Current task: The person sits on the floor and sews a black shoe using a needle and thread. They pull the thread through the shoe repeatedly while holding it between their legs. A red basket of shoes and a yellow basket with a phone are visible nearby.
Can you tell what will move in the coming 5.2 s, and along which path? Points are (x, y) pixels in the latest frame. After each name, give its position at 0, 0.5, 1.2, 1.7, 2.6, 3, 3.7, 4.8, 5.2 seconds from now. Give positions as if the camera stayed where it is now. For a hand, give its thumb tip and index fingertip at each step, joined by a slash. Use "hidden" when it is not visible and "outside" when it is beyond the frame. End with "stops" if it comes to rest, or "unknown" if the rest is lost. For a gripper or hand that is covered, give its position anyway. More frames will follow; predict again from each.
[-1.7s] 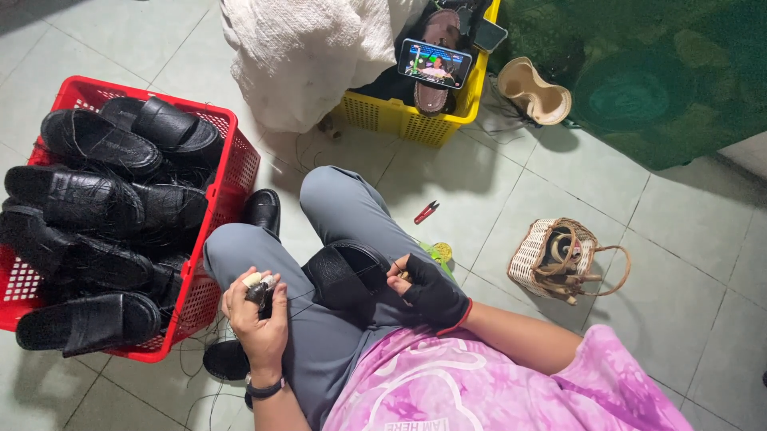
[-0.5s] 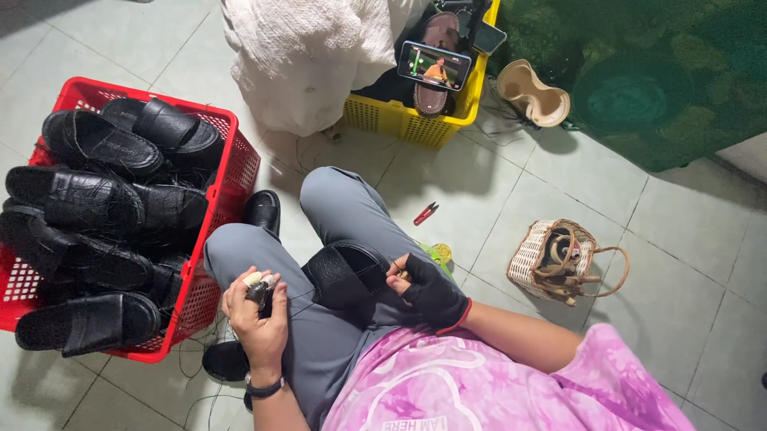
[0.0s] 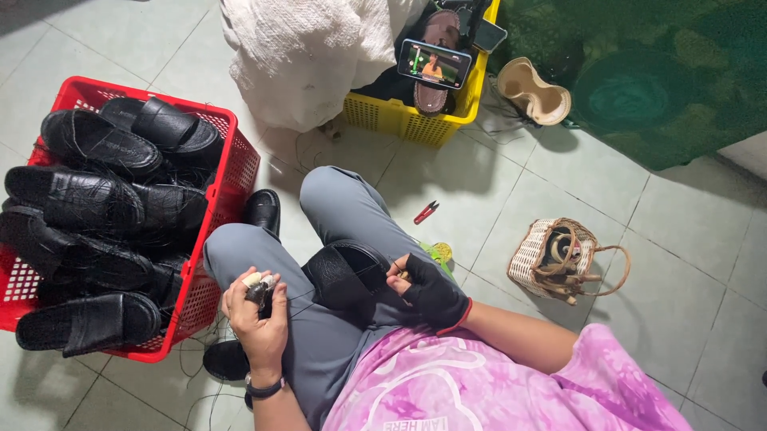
black slide sandal: (345, 273) (345, 273) (345, 273) (341, 305) (327, 278) (344, 279) (331, 289) (338, 293) (346, 289)
sewing awl needle: (404, 275) (403, 275) (405, 274) (400, 234) (371, 273) (390, 268) (403, 280) (384, 304) (381, 304)
black sewing thread: (310, 303) (310, 303) (312, 303) hidden hidden (358, 312) (288, 344) (293, 351) (298, 346)
left hand: (286, 288)/(277, 277) (287, 287)/(278, 276) (288, 287)/(279, 276) (365, 332)/(312, 288) (369, 325)/(358, 305) (332, 336)/(331, 329) (372, 321)/(352, 298) (368, 320)/(359, 327) (363, 314)/(360, 304)
right hand: (393, 283)/(391, 279) (394, 283)/(391, 278) (394, 282)/(392, 278) (389, 243)/(386, 228) (371, 289)/(359, 268) (394, 281)/(379, 263) (413, 296)/(381, 290) (396, 309)/(382, 293) (391, 310)/(379, 295)

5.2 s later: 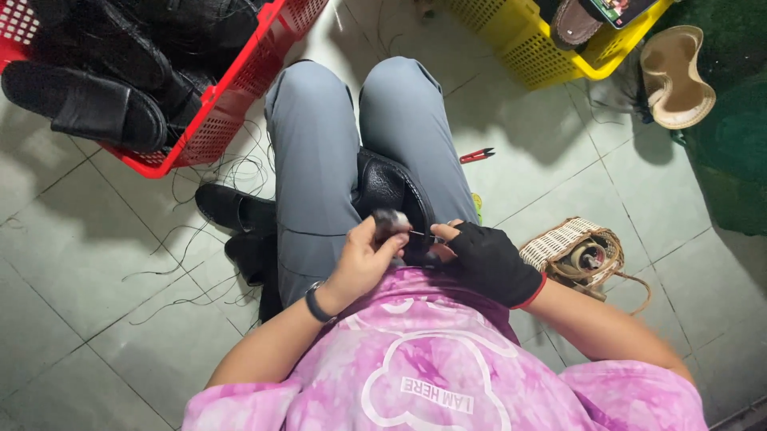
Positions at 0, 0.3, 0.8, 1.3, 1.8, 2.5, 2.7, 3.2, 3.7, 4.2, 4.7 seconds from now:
black slide sandal: (393, 199) (385, 191) (387, 182) (391, 198) (390, 195) (395, 205) (389, 193) (384, 191) (391, 199) (369, 203) (394, 191)
sewing awl needle: (429, 235) (479, 244) (420, 243) (683, 164) (433, 260) (467, 221) (460, 219) (445, 227) (430, 234) (435, 230) (440, 226)
black sewing thread: (324, 235) (321, 243) (402, 238) (396, 219) (305, 233) (347, 230) (308, 231) (313, 236) (354, 219) (305, 285) (420, 223)
left hand: (407, 236)/(408, 224) (431, 248)/(420, 234) (410, 263)/(409, 208) (278, 190)/(280, 187) (399, 203)/(409, 221) (177, 181)/(176, 157) (413, 248)/(401, 222) (425, 248)/(411, 221) (410, 268)/(415, 258) (418, 251)/(405, 236) (398, 254)/(404, 203)
right hand: (437, 246)/(431, 225) (492, 260)/(470, 236) (430, 254)/(419, 242) (663, 192)/(686, 174) (431, 255)/(419, 225) (465, 252)/(441, 219) (468, 246)/(431, 220) (454, 251)/(422, 220) (441, 252)/(436, 221) (489, 270)/(454, 241) (446, 244)/(445, 236)

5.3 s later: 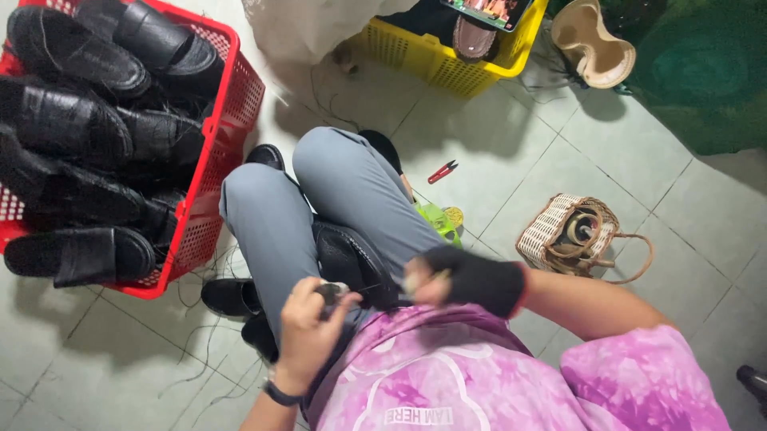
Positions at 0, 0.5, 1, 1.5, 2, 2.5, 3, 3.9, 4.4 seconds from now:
black slide sandal: (354, 260) (353, 260) (350, 269) (348, 262) (342, 253) (340, 252) (355, 251) (348, 250) (360, 241)
sewing awl needle: (413, 281) (405, 272) (401, 284) (415, 252) (407, 259) (400, 265) (394, 271) (392, 281) (391, 288)
black sewing thread: (374, 287) (372, 284) (334, 300) (314, 295) (282, 273) (290, 280) (308, 299) (306, 320) (380, 292)
left hand: (350, 300)/(334, 298) (362, 285)/(342, 294) (320, 244)/(338, 252) (236, 292)/(213, 286) (392, 296)/(367, 268) (390, 313)/(369, 281) (220, 325)/(211, 335) (404, 287)/(389, 274) (381, 313)/(373, 262)
right hand: (427, 300)/(438, 292) (416, 293)/(397, 249) (400, 284)/(373, 269) (427, 272)/(385, 264) (436, 279)/(386, 267) (413, 296)/(380, 272) (413, 283)/(408, 265) (454, 287)/(427, 268) (410, 300)/(393, 294)

